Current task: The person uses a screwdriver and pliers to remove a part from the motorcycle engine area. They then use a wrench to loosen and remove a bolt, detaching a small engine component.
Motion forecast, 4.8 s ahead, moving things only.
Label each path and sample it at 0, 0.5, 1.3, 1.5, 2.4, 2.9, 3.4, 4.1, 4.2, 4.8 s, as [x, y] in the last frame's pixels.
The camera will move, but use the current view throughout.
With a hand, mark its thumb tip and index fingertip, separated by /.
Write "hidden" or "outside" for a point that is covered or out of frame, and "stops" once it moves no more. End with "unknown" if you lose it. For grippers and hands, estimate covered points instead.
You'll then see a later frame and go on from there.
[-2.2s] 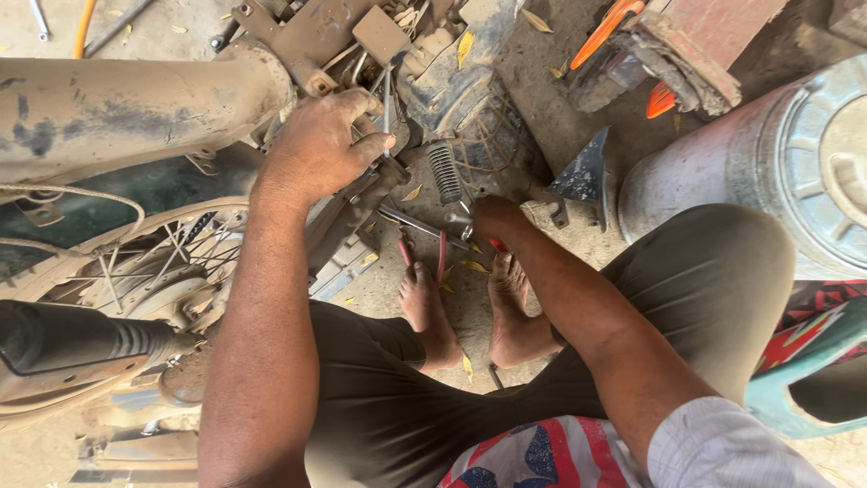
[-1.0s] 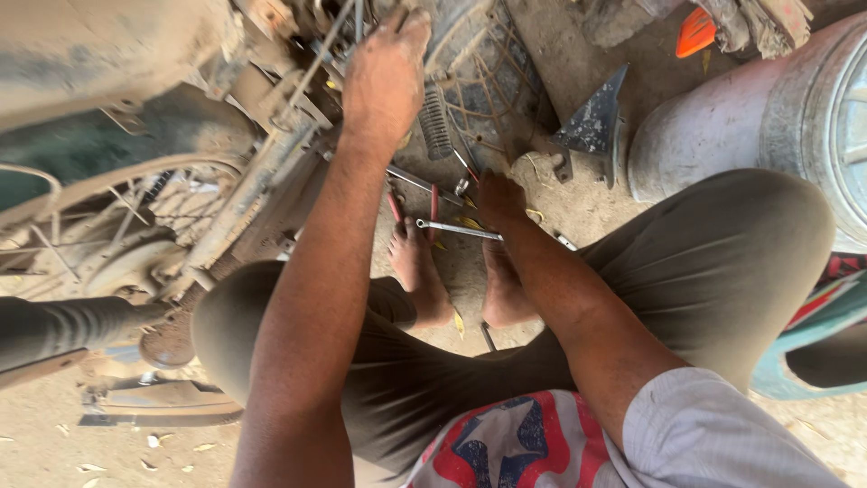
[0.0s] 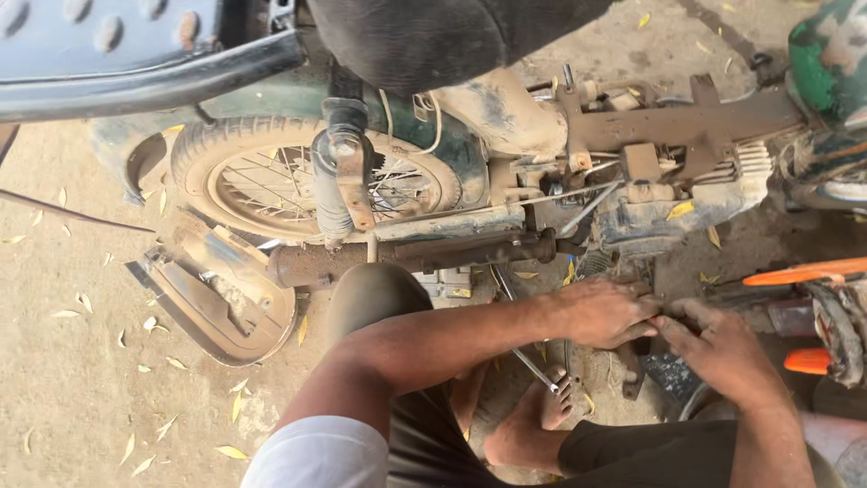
red-handled screwdriver: [614, 318] [661, 308] [630, 271] [651, 264] [632, 274] [636, 283] [610, 267] [609, 289] [608, 288] [621, 286]
left hand: [654, 337]/[647, 316] [661, 330]/[651, 299] [632, 208]/[638, 222] [632, 191]/[642, 202] [628, 221]/[624, 240] [634, 230]/[627, 251] [623, 240]/[612, 253] [612, 255]/[614, 254] [611, 254]/[613, 254] [619, 272]/[609, 265]
right hand: [658, 323]/[665, 310] [668, 316]/[673, 311] [639, 308]/[641, 280] [646, 308]/[637, 281] [639, 301]/[638, 288] [636, 305]/[657, 290] [606, 293]/[616, 274] [613, 304]/[615, 290] [615, 302]/[616, 287] [626, 301]/[639, 291]

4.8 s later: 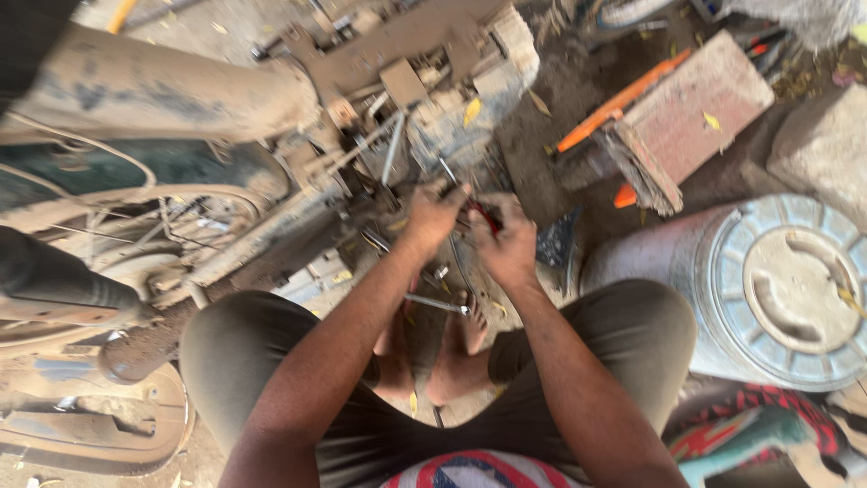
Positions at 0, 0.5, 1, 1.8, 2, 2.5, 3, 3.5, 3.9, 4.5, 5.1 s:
red-handled screwdriver: [470, 201] [466, 196] [480, 221] [475, 206] [487, 220] [474, 213] [476, 209] [467, 213] [459, 199] [452, 203] [460, 202]
left hand: [465, 188]/[457, 184] [471, 170]/[476, 199] [466, 170]/[474, 203] [477, 181]/[495, 184] [479, 177]/[491, 191] [473, 185]/[484, 193] [472, 179]/[480, 190] [445, 162]/[463, 176] [437, 155]/[434, 163] [433, 145]/[428, 151] [434, 148]/[428, 154]
right hand: [475, 215]/[481, 201] [497, 218]/[495, 196] [538, 202]/[515, 194] [523, 200]/[508, 189] [541, 206]/[515, 194] [527, 202]/[505, 200] [534, 198]/[508, 198] [483, 202]/[475, 223] [458, 221]/[471, 217] [452, 207]/[451, 199] [459, 209]/[469, 201]

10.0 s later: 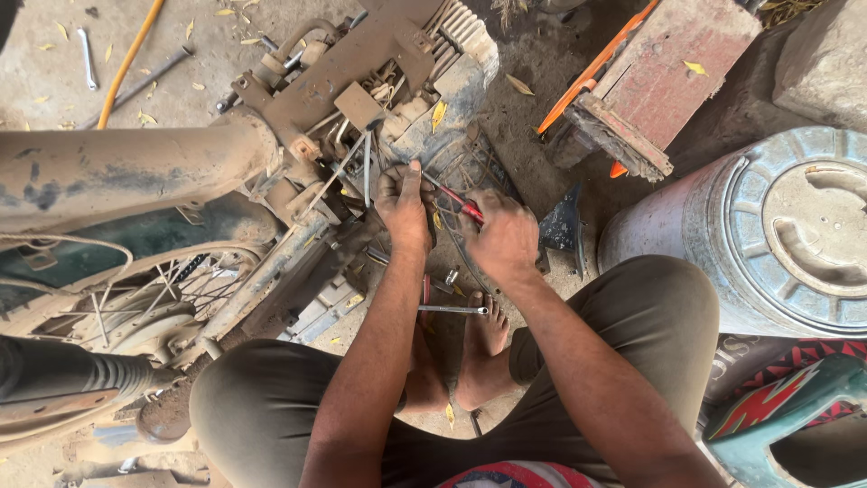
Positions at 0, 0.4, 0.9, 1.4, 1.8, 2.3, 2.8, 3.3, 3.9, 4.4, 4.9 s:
red-handled screwdriver: [458, 199] [456, 223] [450, 206] [455, 205] [466, 197] [469, 202] [483, 196] [465, 256] stops
left hand: [415, 165]/[413, 173] [417, 166]/[411, 172] [419, 165]/[414, 171] [421, 164]/[414, 171] [424, 160]/[426, 173] [417, 154]/[414, 162] [425, 151]/[435, 165] [430, 146]/[436, 164] [431, 145]/[440, 163] [433, 143]/[433, 159] [440, 143]/[441, 156]
right hand: [463, 217]/[469, 200] [458, 212]/[450, 230] [458, 216]/[469, 216] [459, 223]/[473, 208] [469, 218]/[480, 207] [468, 216]/[481, 206] [487, 210]/[496, 199] [483, 220]/[495, 212] [476, 218]/[490, 206] [502, 88]/[507, 96] outside

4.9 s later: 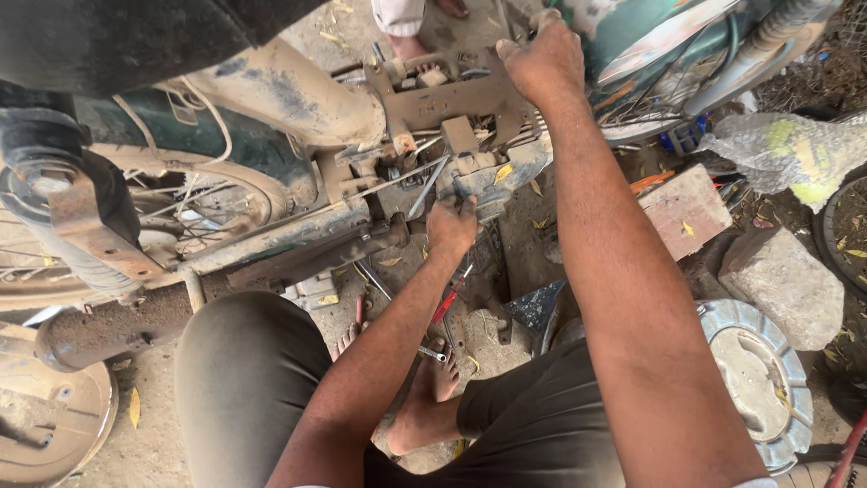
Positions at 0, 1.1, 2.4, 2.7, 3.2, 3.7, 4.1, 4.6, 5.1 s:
T-handle socket wrench: [507, 23] [537, 237] [537, 297] [519, 302] [438, 319] stops
grey engine fan cover: [497, 182] [497, 182] [497, 182] [497, 182] [497, 182] [495, 186] [500, 192] [502, 191] [529, 238]
left hand: [474, 197]/[467, 207] [473, 197]/[464, 204] [484, 211]/[479, 219] [426, 212]/[416, 200] [446, 220]/[420, 200] [445, 218]/[428, 197] [445, 224]/[440, 205] [450, 226]/[451, 217] [454, 221]/[449, 219]
right hand: [502, 47]/[536, 21] [553, 216]/[542, 230] [516, 283]/[512, 296] [504, 282]/[495, 295] [446, 277]/[448, 283] [482, 196]/[505, 193] [499, 197]/[512, 204] [509, 191]/[515, 201] [548, 234]/[529, 233]

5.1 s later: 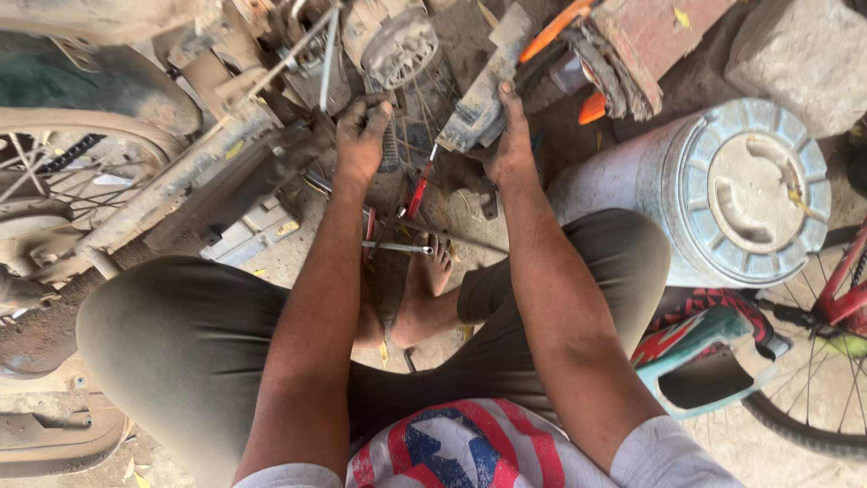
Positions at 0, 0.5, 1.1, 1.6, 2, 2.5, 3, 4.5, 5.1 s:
T-handle socket wrench: [404, 222] [404, 222] [404, 222] [404, 222] [391, 210] [389, 213] [406, 235] [456, 174] [437, 182]
grey engine fan cover: [484, 92] [466, 117] [446, 174] stops
left hand: [392, 97]/[388, 95] [370, 100]/[373, 122] [364, 130]/[374, 145] [372, 163]/[373, 163] [364, 168]/[364, 168] [367, 166]/[357, 164] [347, 162]/[337, 154] [395, 66]/[394, 79] [400, 68]/[391, 76]
right hand: [505, 79]/[489, 84] [433, 126]/[500, 105] [448, 113]/[459, 114] [398, 193]/[401, 182] [399, 230]/[401, 226] [362, 232]/[396, 236] [402, 258]/[418, 256] [500, 189]/[493, 174] [484, 193]/[469, 181]

